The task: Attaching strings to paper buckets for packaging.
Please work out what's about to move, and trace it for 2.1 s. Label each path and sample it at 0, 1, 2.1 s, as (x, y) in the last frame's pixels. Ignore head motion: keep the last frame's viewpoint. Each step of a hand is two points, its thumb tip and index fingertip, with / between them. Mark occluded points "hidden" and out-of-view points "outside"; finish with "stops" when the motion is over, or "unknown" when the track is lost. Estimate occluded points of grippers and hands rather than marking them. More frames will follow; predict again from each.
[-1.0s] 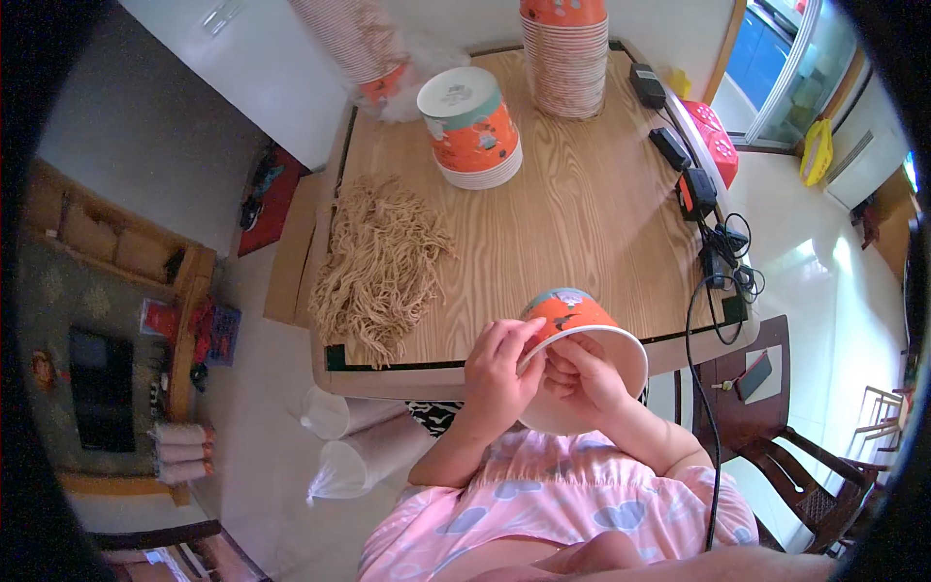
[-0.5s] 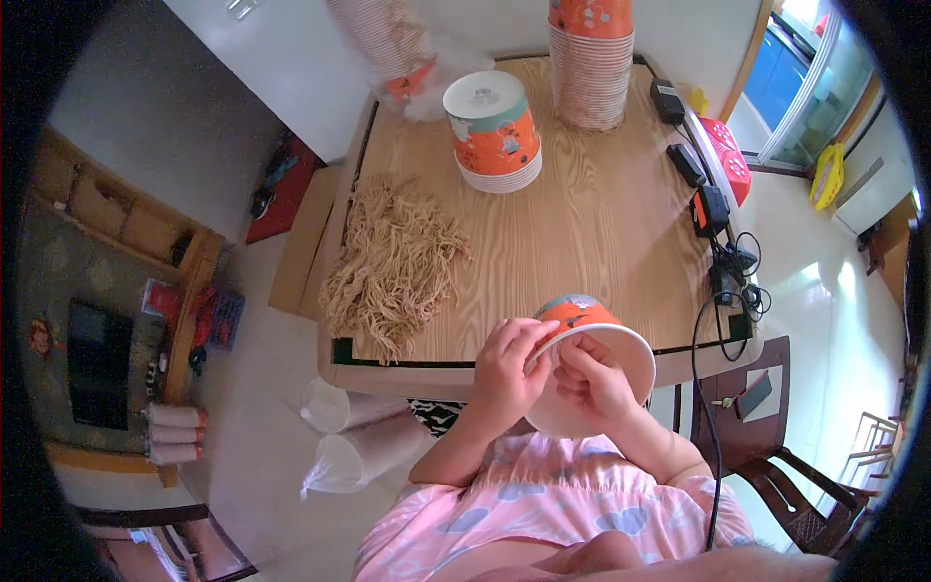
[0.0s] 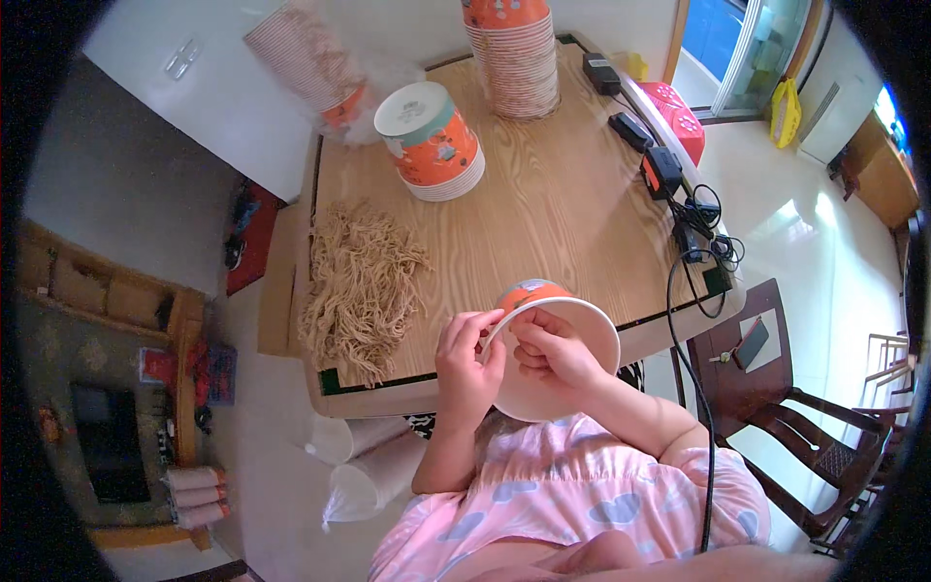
left hand: (495, 336)/(497, 314) (506, 351)/(513, 328) (511, 327)/(510, 323)
right hand: (518, 324)/(519, 329) (527, 338)/(526, 335) (537, 324)/(528, 321)

